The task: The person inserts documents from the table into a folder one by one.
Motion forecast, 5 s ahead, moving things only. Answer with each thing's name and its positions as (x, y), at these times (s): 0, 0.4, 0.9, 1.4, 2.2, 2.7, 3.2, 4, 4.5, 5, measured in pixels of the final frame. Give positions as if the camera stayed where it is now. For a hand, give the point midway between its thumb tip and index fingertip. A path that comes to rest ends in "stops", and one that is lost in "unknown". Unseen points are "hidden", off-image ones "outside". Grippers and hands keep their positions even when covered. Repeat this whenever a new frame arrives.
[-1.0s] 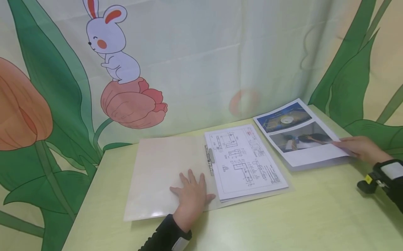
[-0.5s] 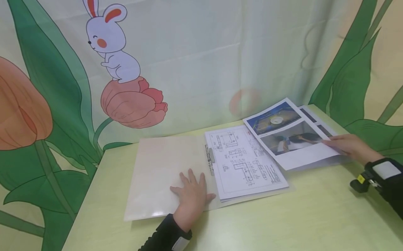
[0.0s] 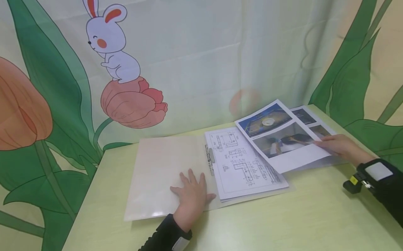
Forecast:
photo sheet with blue and tan pictures: (280, 133) (274, 134) (266, 139) (260, 143) (251, 146) (247, 149) (245, 153) (243, 155) stops

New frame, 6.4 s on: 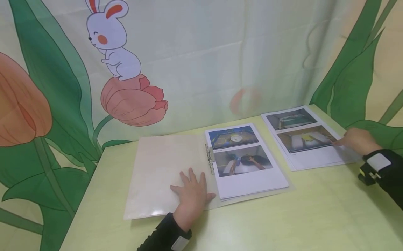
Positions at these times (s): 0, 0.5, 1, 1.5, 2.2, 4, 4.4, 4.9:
photo sheet with green and yellow pictures: (305, 134) (305, 134) (305, 134) (304, 134) (303, 134) hidden (289, 129) (281, 131)

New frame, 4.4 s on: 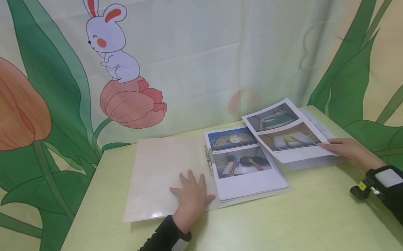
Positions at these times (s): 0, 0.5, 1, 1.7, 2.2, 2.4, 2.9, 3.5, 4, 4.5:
photo sheet with green and yellow pictures: (287, 130) (280, 131) (271, 135) (261, 137) (252, 142) (249, 144) (247, 148) (245, 154) stops
right hand: (321, 143) (313, 143) (304, 145) (292, 145) (284, 148) (281, 150) (278, 153) (274, 158) (273, 161) (270, 164)

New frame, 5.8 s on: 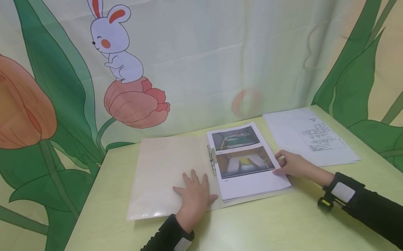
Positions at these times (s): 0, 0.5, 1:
right hand: (272, 165) (287, 160) (319, 147)

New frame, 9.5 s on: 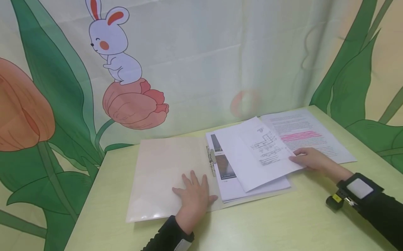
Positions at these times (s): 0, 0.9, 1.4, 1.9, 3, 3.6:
white sheet with technical drawing: (254, 152) (249, 154) (248, 156) (246, 159) stops
right hand: (288, 156) (279, 164) (277, 165) (275, 170) (278, 168) (313, 149)

